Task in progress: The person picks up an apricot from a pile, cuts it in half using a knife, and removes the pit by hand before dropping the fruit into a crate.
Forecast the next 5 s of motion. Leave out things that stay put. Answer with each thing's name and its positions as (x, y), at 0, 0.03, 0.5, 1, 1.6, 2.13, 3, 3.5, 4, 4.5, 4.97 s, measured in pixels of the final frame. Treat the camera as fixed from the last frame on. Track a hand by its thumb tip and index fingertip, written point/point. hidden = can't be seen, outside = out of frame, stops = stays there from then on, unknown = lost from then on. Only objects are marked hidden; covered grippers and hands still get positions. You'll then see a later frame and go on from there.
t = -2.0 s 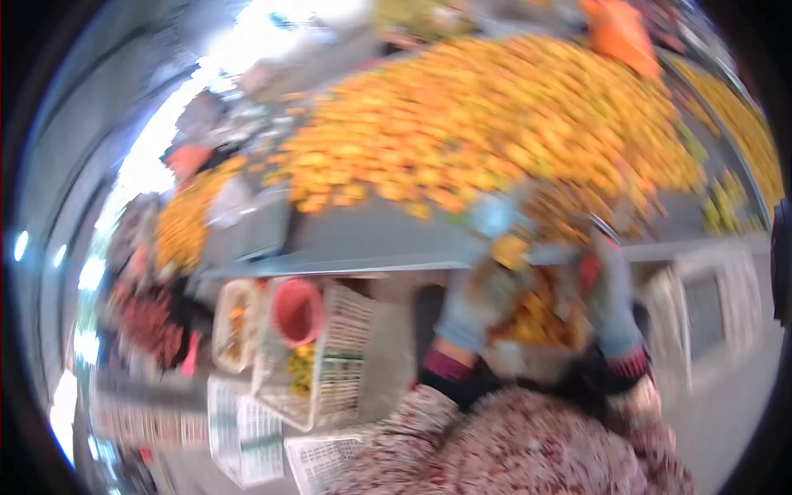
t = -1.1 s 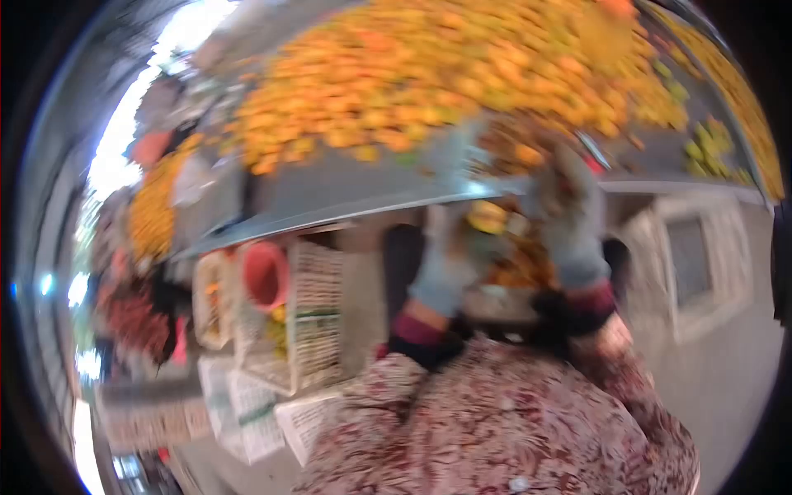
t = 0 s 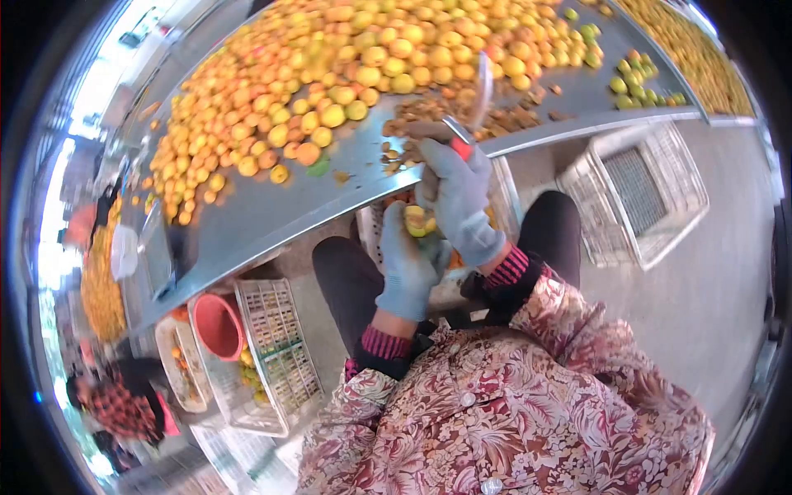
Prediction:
red-handled knife: (463, 139) (464, 143) (408, 131) hidden hidden (394, 92) (477, 79) (398, 167) (484, 124) (498, 118) (500, 126)
yellow apricot half: (418, 222) (419, 221) hidden hidden hidden (351, 177) (381, 158) (403, 206) (423, 249) hidden hidden
orange apricot: (308, 153) (308, 153) (308, 153) (308, 153) (308, 153) (308, 153) (308, 153) (308, 153) (308, 153) (308, 153) (295, 144)
left hand: (396, 204)/(422, 205) (394, 207)/(422, 206) (361, 202)/(386, 190) (373, 175)/(378, 164) (329, 170)/(349, 168) (349, 172)/(342, 160) (367, 151)/(389, 146) (376, 167)/(389, 170) (416, 233)/(427, 232) (331, 165)/(318, 156) (299, 143)/(304, 130)
right hand: (436, 154)/(426, 139) (443, 164)/(436, 145) (383, 161)/(369, 137) (387, 148)/(382, 112) (323, 188)/(310, 168) (368, 117)/(352, 101) (435, 85)/(427, 80) (392, 188)/(394, 173) (463, 138)/(464, 140) (481, 131)/(479, 131) (485, 130)/(474, 134)

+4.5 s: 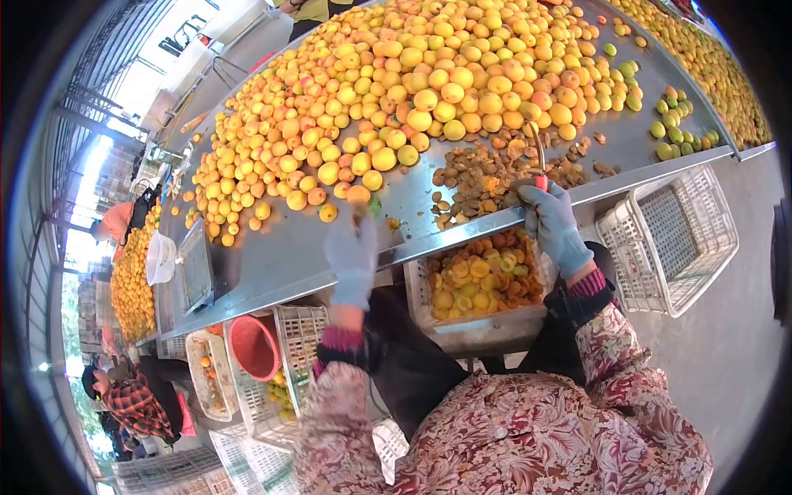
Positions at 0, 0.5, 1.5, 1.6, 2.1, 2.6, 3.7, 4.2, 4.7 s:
red-handled knife: (541, 176) (543, 186) (477, 330) (474, 330) (482, 283) (515, 261) (539, 339) (529, 344) (504, 327)
orange apricot: (358, 196) (342, 195) (417, 282) (416, 281) (447, 285) (473, 293) (470, 280) (470, 289) (463, 287)
left hand: (378, 218)/(364, 206) (346, 196)/(351, 181) (393, 275)/(424, 252) (393, 272)/(429, 252) (417, 268)/(455, 265) (452, 269)/(474, 281) (448, 266)/(491, 258) (454, 277)/(485, 267) (443, 268)/(489, 273)
right hand: (524, 189)/(522, 188) (529, 190)/(518, 192) (478, 351)/(496, 340) (475, 353)/(493, 343) (464, 308)/(470, 286) (496, 285)/(497, 281) (539, 351)/(523, 360) (521, 359)/(525, 366) (493, 346)/(508, 345)

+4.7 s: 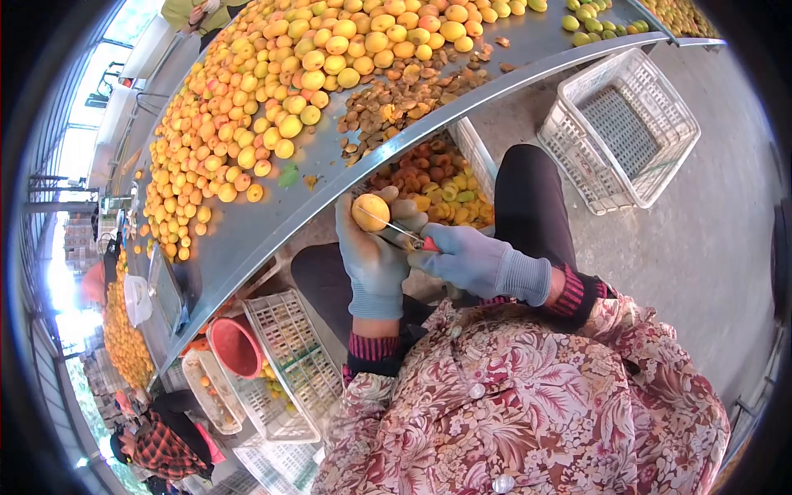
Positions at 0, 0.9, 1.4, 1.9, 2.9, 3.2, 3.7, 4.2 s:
red-handled knife: (420, 240) (419, 241) (418, 236) (423, 230) (406, 216) stops
orange apricot: (370, 213) (365, 213) (372, 209) (374, 212) (371, 192) (373, 191) (381, 193) (382, 191)
left hand: (338, 199)/(387, 190) (348, 201)/(369, 190) (341, 198)/(384, 184) (341, 201)/(384, 190) (345, 195)/(386, 176) (344, 188)/(389, 178) (368, 194)/(381, 180) (356, 193)/(390, 175)
right hand: (409, 262)/(434, 260) (406, 261)/(429, 271) (410, 255)/(438, 252) (424, 250)/(449, 244) (395, 234)/(408, 243) (400, 237)/(412, 240) (400, 235)/(409, 241) (401, 230)/(411, 241)

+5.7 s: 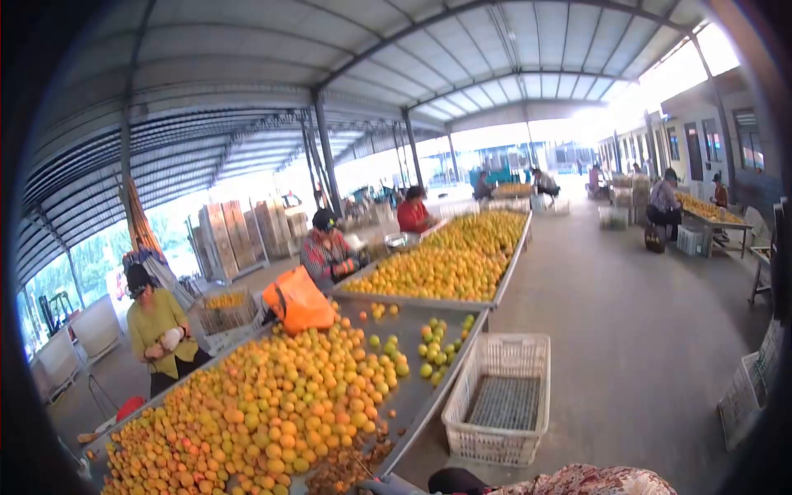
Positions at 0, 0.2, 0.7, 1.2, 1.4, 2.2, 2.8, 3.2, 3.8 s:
red-handled knife: hidden hidden (325, 481) (328, 461) (330, 455) (369, 448) (375, 453) (378, 448) (361, 465)
orange apricot half: hidden hidden hidden (351, 473) (335, 473) outside stops

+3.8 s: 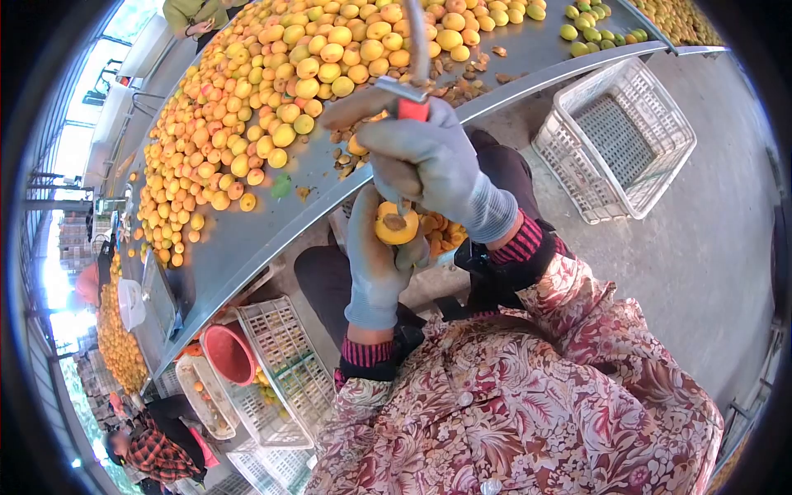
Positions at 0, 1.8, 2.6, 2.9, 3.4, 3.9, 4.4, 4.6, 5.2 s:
red-handled knife: (413, 99) (467, 59) (414, 112) (430, 99) (433, 121) (419, 87) (418, 86) (415, 80) (404, 79)
orange apricot: (396, 223) (374, 205) (392, 213) (392, 212) (394, 216) (379, 193) (361, 166) (355, 152) (347, 153)
left hand: (387, 199)/(395, 193) (356, 195)/(367, 174) (367, 179)/(392, 177) (364, 182)/(393, 178) (374, 189)/(398, 183) (373, 178)/(372, 172) (349, 153)/(355, 150) (338, 147)/(343, 140) (345, 141)/(337, 135)
right hand: (370, 132)/(341, 127) (421, 66)/(401, 52) (374, 138)/(357, 126) (377, 129)/(355, 118) (386, 138)/(362, 127) (381, 99)/(357, 96) (387, 89)/(375, 82) (380, 83)/(371, 77) (373, 84)/(361, 77)

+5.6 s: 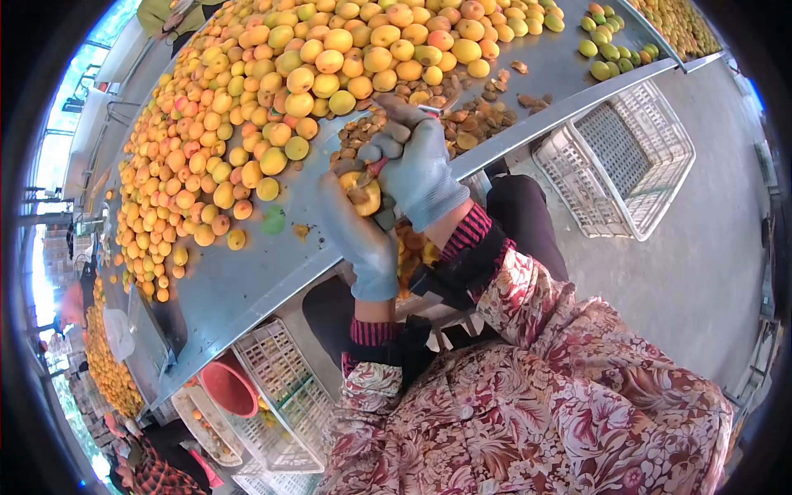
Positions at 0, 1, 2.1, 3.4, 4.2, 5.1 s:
red-handled knife: (431, 111) (415, 189) (461, 126) (453, 169) (628, 232) (556, 215)
orange apricot: (360, 193) (356, 228) hidden hidden hidden hidden
orange apricot: (204, 234) (204, 234) (204, 234) (240, 280) (414, 329) (414, 324)
left hand: (359, 187)/(348, 171) (371, 245)/(359, 190) (369, 273)/(357, 236) (257, 305)/(211, 255) (425, 377)/(407, 293) (433, 372)/(411, 284)
right hand: (396, 107)/(385, 97) (386, 220)/(381, 206) (439, 135)/(434, 149) (426, 185)/(416, 196) (603, 233)/(458, 260) (561, 169)/(518, 187)

